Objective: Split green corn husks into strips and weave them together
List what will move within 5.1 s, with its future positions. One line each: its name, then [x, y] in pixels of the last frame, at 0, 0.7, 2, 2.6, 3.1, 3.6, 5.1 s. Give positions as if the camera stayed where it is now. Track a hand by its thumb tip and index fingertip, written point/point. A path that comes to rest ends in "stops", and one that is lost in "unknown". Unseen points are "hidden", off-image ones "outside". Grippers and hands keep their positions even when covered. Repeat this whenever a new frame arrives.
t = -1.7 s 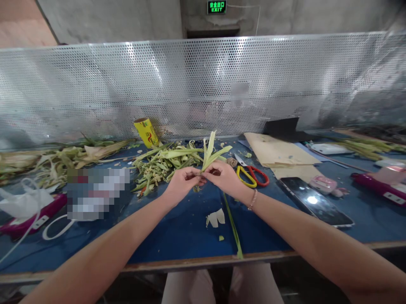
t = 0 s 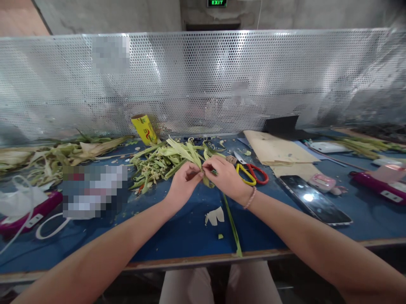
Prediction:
green corn husk strip bundle: [199, 164] [196, 161] [201, 161] [202, 166] [203, 168] [203, 172] [203, 167]
left hand: [204, 173]/[200, 174] [197, 173]/[193, 172] [200, 172]/[197, 174] [202, 171]/[198, 173] [203, 175]/[203, 172] [205, 171]/[205, 173] [192, 170]/[192, 174]
right hand: [207, 169]/[204, 171] [204, 170]/[202, 173] [206, 166]/[205, 169] [207, 165]/[205, 167] [202, 169]/[201, 173] [202, 166]/[199, 171] [202, 179]/[200, 185]

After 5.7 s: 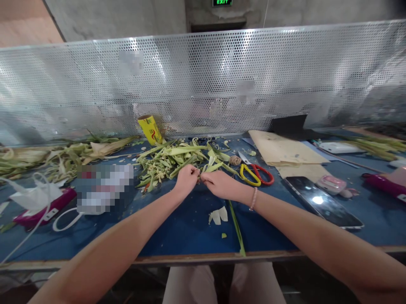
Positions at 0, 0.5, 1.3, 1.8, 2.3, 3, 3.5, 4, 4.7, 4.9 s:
left hand: [199, 171]/[200, 176] [197, 166]/[195, 170] [204, 172]/[203, 173] [208, 174]/[207, 176] [210, 177]/[209, 177] [209, 172]/[208, 177] [210, 172]/[208, 176] [206, 173]/[206, 177] stops
right hand: [207, 182]/[208, 188] [211, 169]/[209, 172] [208, 169]/[202, 172] [210, 170]/[207, 173] [209, 172]/[205, 175] [209, 173]/[207, 174] [207, 173]/[207, 177] [210, 172]/[208, 175] [212, 175]/[211, 176] [211, 175]/[209, 175]

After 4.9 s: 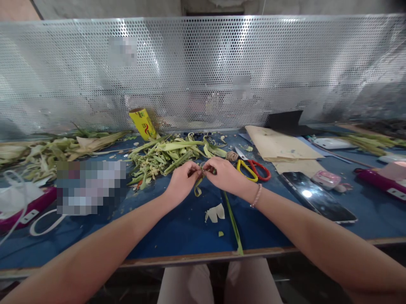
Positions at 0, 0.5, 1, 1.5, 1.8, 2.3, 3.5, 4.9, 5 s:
right hand: [207, 172]/[205, 172] [207, 173]/[205, 178] [208, 175]/[210, 178] [207, 178]/[206, 180] [207, 178]/[206, 181] [208, 173]/[208, 172] [204, 168]/[203, 172] [207, 168]/[204, 169] [206, 168]/[204, 168]

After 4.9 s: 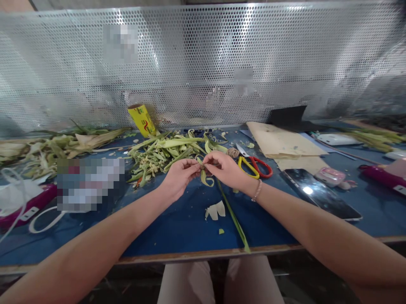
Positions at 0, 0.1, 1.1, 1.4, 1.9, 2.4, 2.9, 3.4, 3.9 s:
right hand: [207, 165]/[204, 166] [206, 165]/[204, 165] [203, 167]/[205, 170] [206, 167]/[204, 169] [205, 165]/[202, 169] [206, 166]/[203, 170] [213, 166]/[214, 172] [204, 175]/[208, 176] [208, 175]/[209, 178]

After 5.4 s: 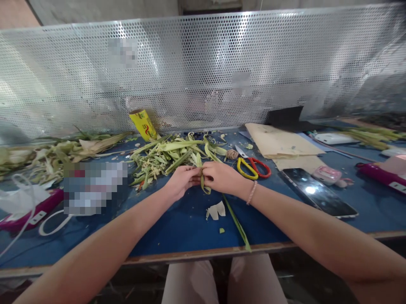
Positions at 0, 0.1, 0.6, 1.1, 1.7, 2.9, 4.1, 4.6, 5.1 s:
green corn husk strip bundle: [200, 170] [199, 166] [186, 155] [173, 149] [162, 149] [164, 148] stops
scissors with red and yellow handles: [249, 164] [249, 164] [247, 162] [251, 152] [216, 158] [205, 171] [205, 171] [204, 170] [208, 160]
left hand: [206, 170]/[203, 173] [205, 170]/[201, 171] [190, 159]/[182, 156] [184, 153]/[177, 156] [171, 148]/[167, 153] [166, 148]/[169, 145] [168, 150]/[171, 147] [169, 149]/[171, 147] [168, 149]/[167, 150]
right hand: [205, 178]/[206, 181] [206, 176]/[207, 181] [244, 165]/[247, 165] [250, 155]/[254, 149] [213, 162]/[207, 155] [204, 180]/[199, 166] [206, 180]/[199, 165] [203, 178]/[199, 167] [212, 167]/[207, 154]

